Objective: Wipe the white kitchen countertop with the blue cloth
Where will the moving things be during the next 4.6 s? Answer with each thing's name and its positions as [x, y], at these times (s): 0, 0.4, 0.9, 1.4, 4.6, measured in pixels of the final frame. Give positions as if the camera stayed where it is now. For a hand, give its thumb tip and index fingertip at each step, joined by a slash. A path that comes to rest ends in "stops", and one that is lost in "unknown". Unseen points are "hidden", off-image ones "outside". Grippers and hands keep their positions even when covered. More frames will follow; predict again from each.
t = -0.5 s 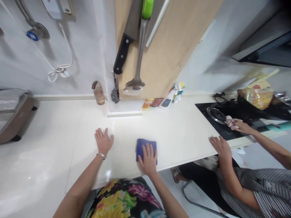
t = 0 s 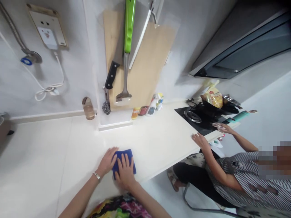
blue cloth: [124, 163] [122, 165] [118, 163] [102, 151] [76, 138]
left hand: [115, 155]/[117, 148] [116, 158]/[118, 151] [111, 154]/[115, 150] [112, 153]/[112, 144] [87, 138]/[85, 131]
right hand: [114, 173]/[118, 157] [135, 169]/[132, 162] [138, 170]/[136, 164] [147, 168]/[147, 162] unknown

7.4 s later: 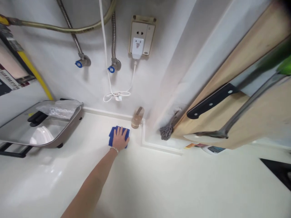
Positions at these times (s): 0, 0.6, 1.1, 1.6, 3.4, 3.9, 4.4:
blue cloth: [119, 137] [122, 127] [118, 140] [119, 179] [115, 138] [122, 126] [121, 135]
left hand: [128, 137]/[127, 129] [130, 127]/[129, 121] [128, 143]/[126, 133] [129, 186]/[130, 170] [124, 139]/[123, 131] [130, 128]/[129, 121] [128, 139]/[128, 130]

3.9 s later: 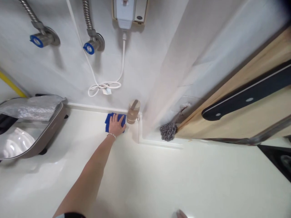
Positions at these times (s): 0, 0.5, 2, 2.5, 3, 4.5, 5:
blue cloth: [115, 123] [115, 133] [110, 145] [116, 127] [117, 123] [194, 191] [210, 157]
left hand: [125, 124]/[124, 116] [124, 137]/[123, 126] [120, 148]/[119, 137] [126, 129]/[124, 119] [127, 125]/[123, 116] [115, 160]/[109, 148] unknown

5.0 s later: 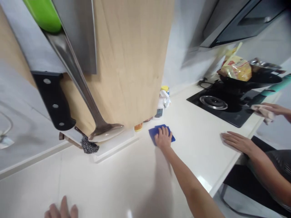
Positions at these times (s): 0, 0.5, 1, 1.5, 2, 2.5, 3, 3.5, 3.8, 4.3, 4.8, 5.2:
blue cloth: [161, 134] [153, 131] [140, 160] [127, 184] [150, 150] [108, 177] [85, 171] [84, 180] [111, 182] [190, 188] outside [196, 182]
right hand: [158, 135]/[160, 129] [149, 131]/[152, 125] [135, 161]/[138, 151] [121, 192]/[121, 173] [145, 151]/[147, 142] [100, 183]/[106, 166] [78, 179]/[81, 164] [78, 189]/[80, 172] [107, 191]/[105, 175] [182, 191]/[186, 175] outside/[147, 213] [193, 187]/[192, 171]

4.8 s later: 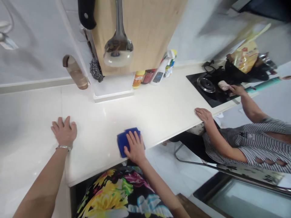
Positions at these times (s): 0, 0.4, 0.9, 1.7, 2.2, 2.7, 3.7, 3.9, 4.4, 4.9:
blue cloth: [130, 142] [165, 127] [171, 106] [138, 103] [125, 123] [117, 114] [65, 98] [65, 101] [67, 152] [109, 158]
left hand: [74, 122]/[69, 118] [71, 130]/[67, 123] [66, 158]/[51, 157] [68, 155]/[49, 158] [61, 165]/[51, 163] outside outside [2, 176]/outside [4, 177]/outside [7, 175]/outside
right hand: [126, 146]/[128, 133] [162, 128]/[165, 121] [167, 103]/[172, 100] [133, 104]/[136, 97] [124, 127]/[122, 118] [111, 114]/[116, 106] [58, 98]/[63, 90] [57, 104]/[61, 95] [64, 163]/[58, 150] [113, 166]/[102, 160]

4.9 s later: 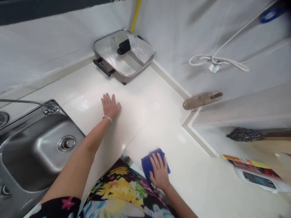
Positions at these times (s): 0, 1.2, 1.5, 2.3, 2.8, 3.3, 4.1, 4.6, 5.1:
blue cloth: [155, 165] [157, 156] [166, 125] [165, 90] [149, 75] [138, 82] [126, 109] [127, 109] [116, 113]
left hand: [119, 104]/[113, 95] [118, 103]/[112, 95] [117, 102]/[112, 94] [118, 101]/[112, 93] [116, 102]/[113, 92] [116, 103]/[112, 95] [114, 103]/[112, 97] [139, 111]/[136, 102] [117, 124]/[125, 114]
right hand: [151, 172]/[150, 158] [154, 162]/[152, 150] [162, 129]/[162, 119] [163, 85]/[170, 85] [146, 72]/[152, 69] [132, 80]/[138, 76] [135, 118]/[137, 109] [156, 159]/[161, 152] [158, 160]/[161, 152]

